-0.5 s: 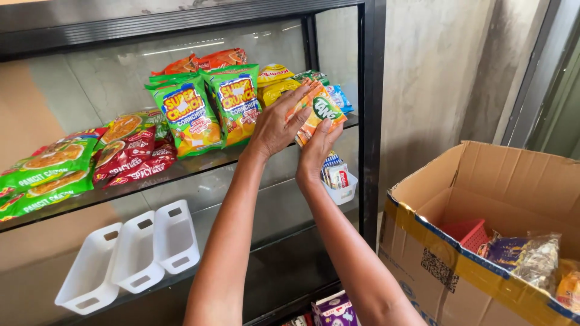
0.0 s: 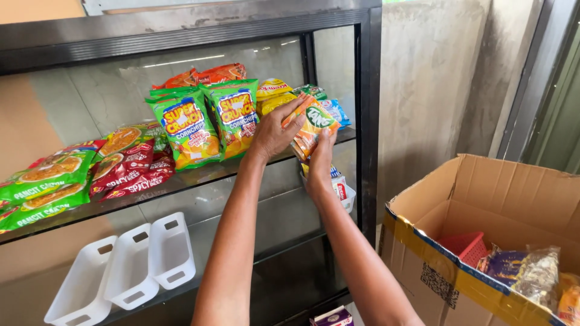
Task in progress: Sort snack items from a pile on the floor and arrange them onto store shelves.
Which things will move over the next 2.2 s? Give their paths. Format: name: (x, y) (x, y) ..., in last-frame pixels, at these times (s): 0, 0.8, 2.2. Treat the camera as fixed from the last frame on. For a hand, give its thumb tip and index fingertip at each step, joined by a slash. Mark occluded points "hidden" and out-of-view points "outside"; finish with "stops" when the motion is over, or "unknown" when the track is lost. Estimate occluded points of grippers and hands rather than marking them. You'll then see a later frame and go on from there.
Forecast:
stack of orange Tang sachets: (310, 125) hidden (298, 123)
left hand: (304, 116)/(302, 96) (301, 117)/(306, 106) (295, 134)/(290, 108)
right hand: (331, 129)/(335, 118) (296, 131)/(293, 106) (307, 129)/(305, 96)

